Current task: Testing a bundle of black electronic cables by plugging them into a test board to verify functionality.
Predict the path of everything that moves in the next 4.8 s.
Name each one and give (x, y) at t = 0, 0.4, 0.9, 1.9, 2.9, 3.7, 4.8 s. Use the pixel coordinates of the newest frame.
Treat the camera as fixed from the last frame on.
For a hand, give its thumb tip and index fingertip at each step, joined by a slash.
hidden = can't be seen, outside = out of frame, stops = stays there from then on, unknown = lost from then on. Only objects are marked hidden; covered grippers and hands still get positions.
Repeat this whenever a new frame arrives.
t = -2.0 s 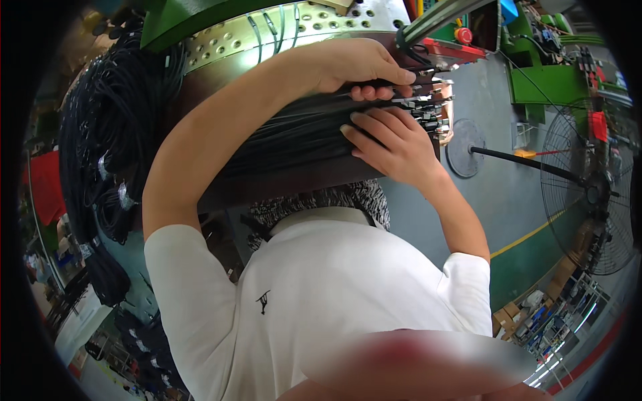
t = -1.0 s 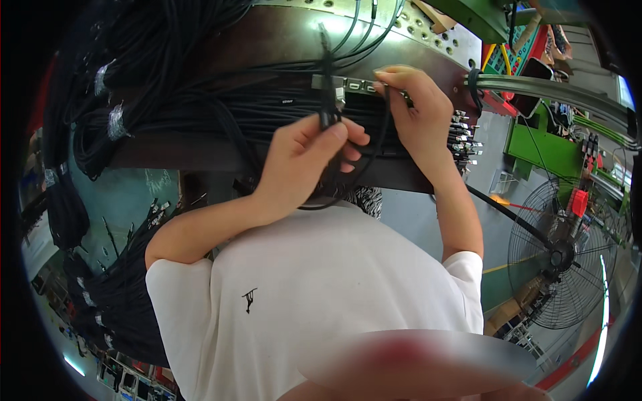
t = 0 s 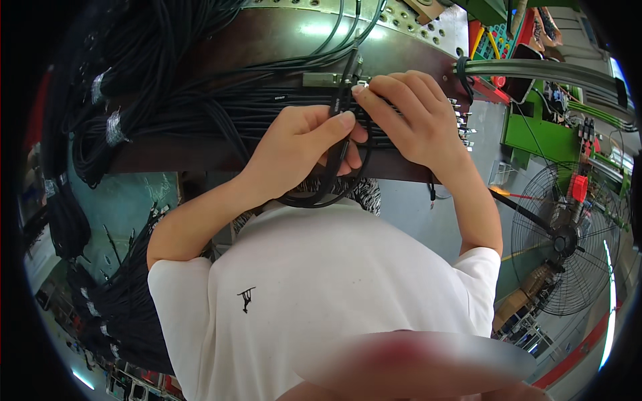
bunch of four black USB cables: (341, 125) (329, 138) (351, 134) (388, 141) (374, 134) (363, 137) (357, 21)
bunch of four black USB cables: (351, 30) (351, 30) (351, 30) (351, 30) (366, 9) hidden hidden
metal connector jig bar: (353, 81) (355, 82) (364, 85) (361, 79) (367, 87) (360, 85) hidden
left hand: (349, 118)/(359, 139) (337, 130)/(361, 165) (364, 144)/(375, 174) (403, 163)/(393, 198) outside (213, 37)/(237, 70) outside
right hand: (376, 114)/(366, 96) (362, 85)/(373, 80) (382, 83)/(389, 73) (404, 87)/(409, 78) outside (373, 94)/(376, 75) outside

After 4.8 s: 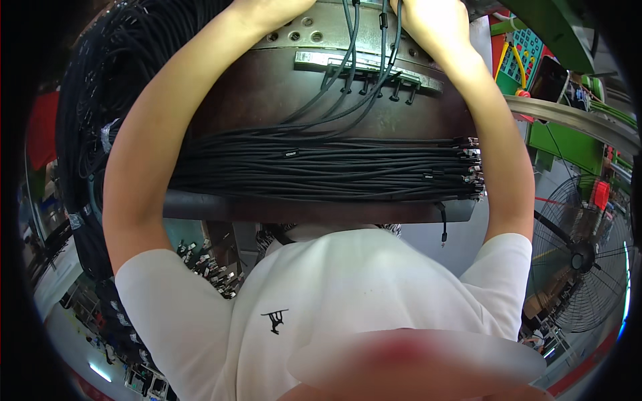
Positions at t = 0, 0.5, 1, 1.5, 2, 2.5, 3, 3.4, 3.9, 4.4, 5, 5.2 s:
bunch of four black USB cables: (363, 65) (365, 63) (360, 82) stops
bunch of four black USB cables: hidden hidden hidden hidden hidden hidden hidden hidden (417, 149) (452, 196) (355, 174) (352, 173)
metal connector jig bar: (367, 66) (367, 66) (367, 66) (367, 66) (367, 66) (367, 66) (367, 66) (367, 66) (367, 66) (367, 66) (384, 64) (391, 117)
black plastic molding runner: (371, 85) (371, 85) (371, 85) (371, 85) (371, 85) (371, 85) (405, 115) hidden hidden hidden hidden hidden
long tied bundle of black cables: (306, 168) (306, 168) (306, 168) (306, 168) (306, 168) (306, 168) (306, 168) (322, 133) (396, 140) (290, 130) stops
left hand: outside outside outside (242, 209)/(240, 201) (243, 196)/(243, 188) (275, 232)/(274, 219) (314, 194)/(326, 150) (298, 129)/(301, 114) (410, 167)/(395, 148) (468, 202)/(467, 204) (365, 166)/(387, 169) (353, 164)/(377, 164)
right hand: outside outside (408, 0)/(419, 2) (427, 209)/(429, 200) (427, 193)/(430, 182) (491, 183)/(496, 175) (436, 110)/(437, 91) (494, 182)/(516, 174) (431, 204)/(446, 195) (420, 154)/(421, 141) (415, 92)/(416, 74) (429, 128)/(422, 109)

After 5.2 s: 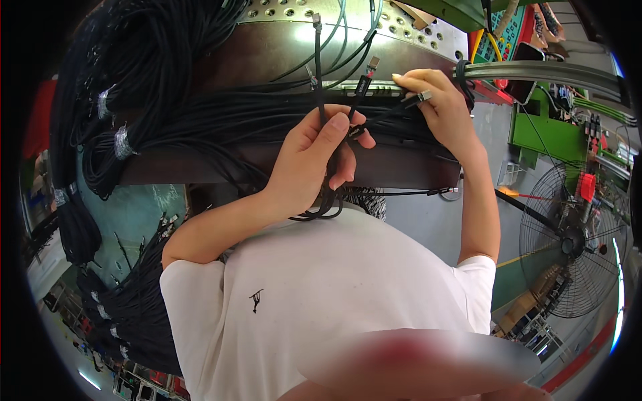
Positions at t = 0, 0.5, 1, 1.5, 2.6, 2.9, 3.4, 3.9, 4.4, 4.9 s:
bunch of four black USB cables: (336, 125) (338, 124) (318, 134) (311, 133) (344, 145) (356, 144) (242, 145) (277, 151) (300, 159) (328, 158)
metal connector jig bar: (373, 88) (368, 81) (368, 81) (366, 84) (367, 82) (367, 82) (367, 82) (367, 82) (366, 85) (358, 89)
left hand: (337, 114)/(360, 119) (343, 119)/(349, 118) (330, 112)/(344, 122) (298, 96)/(328, 100) (360, 139)/(367, 174) (380, 126)/(387, 162) (197, 50)/(262, 68) (262, 44)/(310, 67) (293, 74)/(353, 110) (338, 96)/(378, 142)
right hand: (409, 97)/(402, 78) (360, 98)/(348, 106) (385, 79)/(383, 60) (357, 77)/(359, 68) (383, 108)/(377, 93) (391, 93)/(385, 76) (418, 88)/(424, 80) (427, 142)/(428, 140) (384, 77)/(386, 68) (377, 100)/(376, 92)

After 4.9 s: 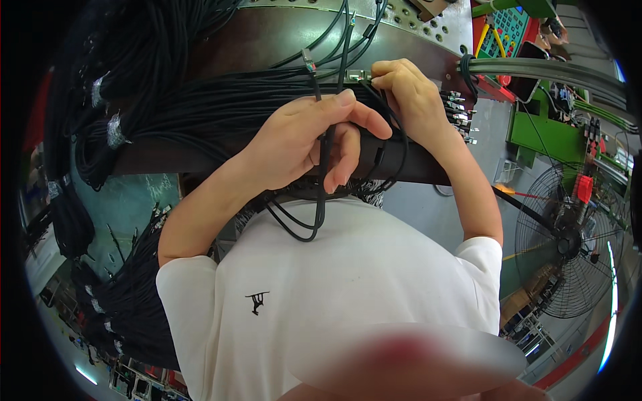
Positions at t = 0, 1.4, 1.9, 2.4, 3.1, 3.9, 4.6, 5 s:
bunch of four black USB cables: (329, 145) (357, 141) (381, 163) (389, 146) (382, 144) (366, 156) (317, 20) (314, 35)
left hand: (342, 81)/(382, 131) (378, 120)/(393, 162) (407, 140)/(416, 184) outside/(325, 13) outside/(396, 11) (326, 99)/(323, 120) outside outside
right hand: (380, 89)/(380, 80) (394, 92)/(396, 85) (401, 93)/(400, 79) (406, 87)/(408, 82) outside (368, 85)/(367, 69) outside outside

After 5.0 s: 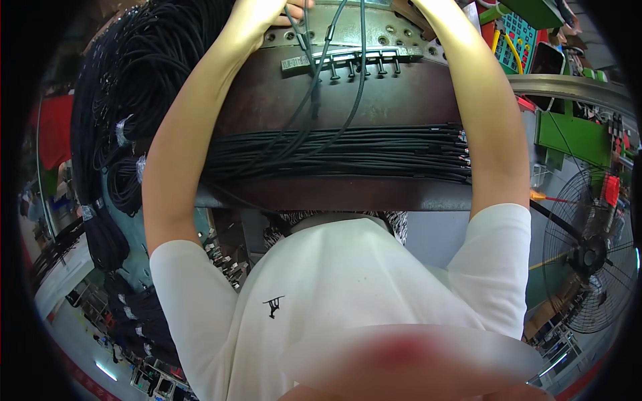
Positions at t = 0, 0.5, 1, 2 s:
bunch of four black USB cables: (326, 65) (353, 71) (351, 71) (358, 72)
left hand: outside outside outside (242, 209)/(240, 197)
right hand: outside outside outside (438, 208)/(442, 199)

